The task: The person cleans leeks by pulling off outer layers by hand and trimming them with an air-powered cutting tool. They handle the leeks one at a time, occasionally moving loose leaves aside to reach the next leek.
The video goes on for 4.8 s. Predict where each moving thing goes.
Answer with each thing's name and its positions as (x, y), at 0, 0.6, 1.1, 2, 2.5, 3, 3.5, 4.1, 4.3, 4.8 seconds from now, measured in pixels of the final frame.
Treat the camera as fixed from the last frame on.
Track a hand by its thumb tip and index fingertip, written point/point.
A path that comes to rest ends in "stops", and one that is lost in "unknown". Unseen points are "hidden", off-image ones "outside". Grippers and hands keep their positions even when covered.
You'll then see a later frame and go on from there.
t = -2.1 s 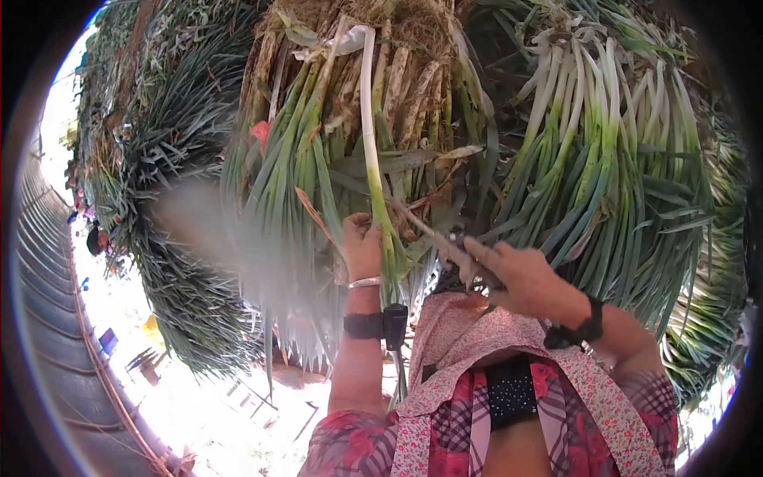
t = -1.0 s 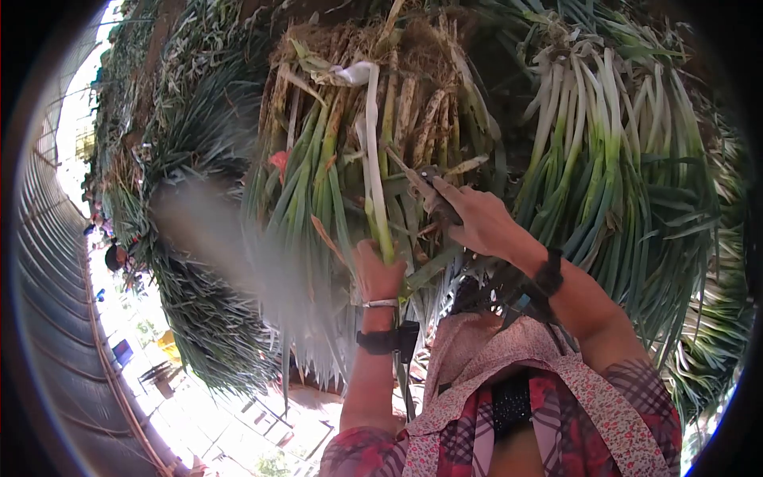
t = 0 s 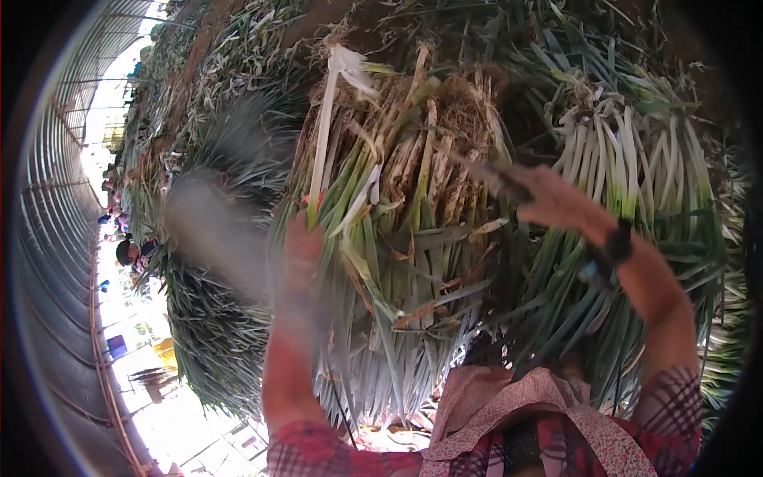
air-powered tool with long nozzle: (498, 180) (474, 190) (496, 287) (475, 278) (455, 228) (516, 288) (509, 301) (520, 329) (528, 319) (516, 345)
slender leek with curved white stalk: (320, 167) (374, 187) (395, 211) (383, 210) (389, 203) (447, 201) (431, 206) (430, 230) (429, 220) (431, 222)
long leek with green leaves: hidden hidden (453, 220) (448, 194) (445, 174) (452, 185) (443, 203) (433, 215) (450, 212) (473, 240)
left hand: (326, 228)/(311, 214) (397, 252)/(393, 235) (426, 276)/(414, 253) (411, 282)/(408, 275) (410, 279)/(399, 274) (480, 271)/(467, 270) (465, 276)/(461, 266) (449, 277)/(461, 271) (461, 278)/(466, 272) (463, 287)/(454, 275)
right hand: (524, 210)/(496, 168) (483, 220)/(476, 183) (518, 318)/(508, 266) (498, 310)/(485, 262) (477, 269)/(469, 219) (533, 321)/(526, 273) (530, 337)/(521, 288) (544, 365)/(535, 317) (546, 358)/(537, 310) (536, 373)/(529, 326)

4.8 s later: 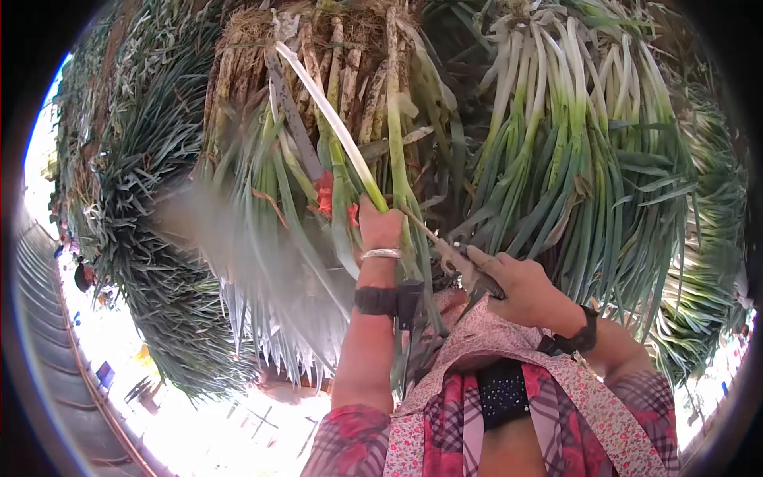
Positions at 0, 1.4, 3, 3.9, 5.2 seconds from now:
air-powered tool with long nozzle: (463, 266) (439, 78) (515, 111) (508, 157) (402, 228)
slender leek with curved white stalk: (347, 143) (345, 136) (438, 94) (603, 110) (603, 110)
long leek with green leaves: (397, 155) (394, 125) (491, 90) (618, 116) (618, 116)
left hand: (394, 208)/(383, 197) (398, 212)/(386, 206) (516, 205)/(493, 161) (484, 177)/(482, 170) (361, 208)/(339, 196)
right hand: (493, 296)/(474, 242) (458, 110)/(451, 66) (538, 150)/(526, 99) (541, 199)/(530, 142) (435, 265)/(415, 212)

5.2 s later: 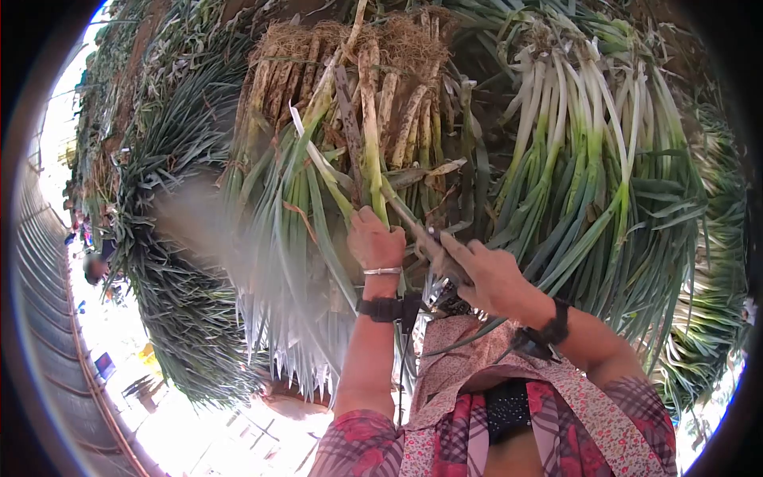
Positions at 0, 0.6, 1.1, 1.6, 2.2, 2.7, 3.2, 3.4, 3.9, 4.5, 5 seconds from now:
air-powered tool with long nozzle: (434, 249) (403, 159) (406, 175) (500, 221) (472, 221) (450, 262) (451, 261) (443, 282) (438, 246) (397, 200) (386, 231)
thick leek with loose outer skin: (372, 161) (365, 173) (355, 175) (428, 12) (331, 118) (369, 163) (378, 179) (379, 182) (377, 211) (345, 223) (331, 229)
long knife with red-wrapped handle: (352, 141) (356, 175) (359, 201) (418, 136) stops
left hand: (392, 228)/(371, 215) (386, 248)/(373, 231) (374, 258)/(373, 238) outside (339, 179)/(319, 166) (378, 218)/(362, 214) (384, 244)/(360, 226) (393, 239)/(373, 234) (390, 273)/(374, 268) (382, 295)/(378, 286) (374, 304)/(371, 296)
right hand: (463, 286)/(447, 234) (428, 193)/(415, 141) (436, 206)/(417, 152) (516, 258)/(512, 207) (498, 262)/(484, 206) (483, 297)/(463, 245) (472, 301)/(459, 246) (472, 317)/(455, 266) (460, 284)/(449, 230) (419, 230)/(404, 179) (417, 263)/(398, 210)

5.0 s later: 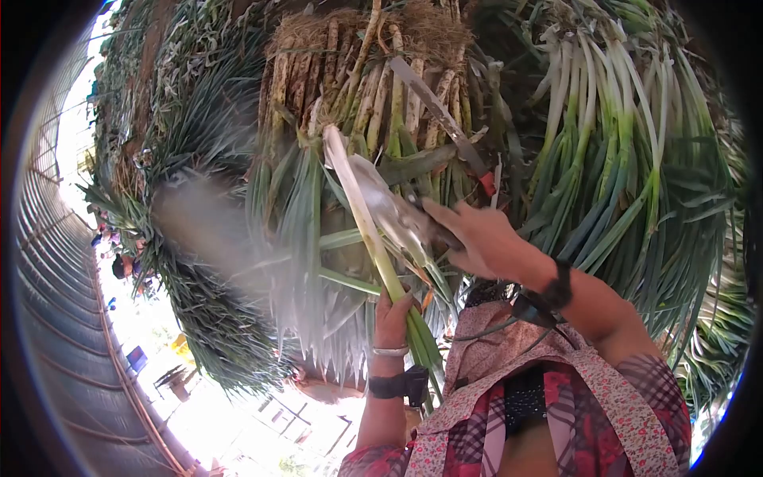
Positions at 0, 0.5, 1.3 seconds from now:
air-powered tool with long nozzle: (420, 223) (441, 233) (460, 216)
thick leek with loose outer skin: (364, 221) (384, 225) (404, 211)
left hand: (408, 295)/(405, 286) (421, 293)/(408, 287) (439, 308)/(420, 295)
right hand: (451, 255)/(431, 202) (473, 266)/(449, 210) (487, 254)/(468, 195)

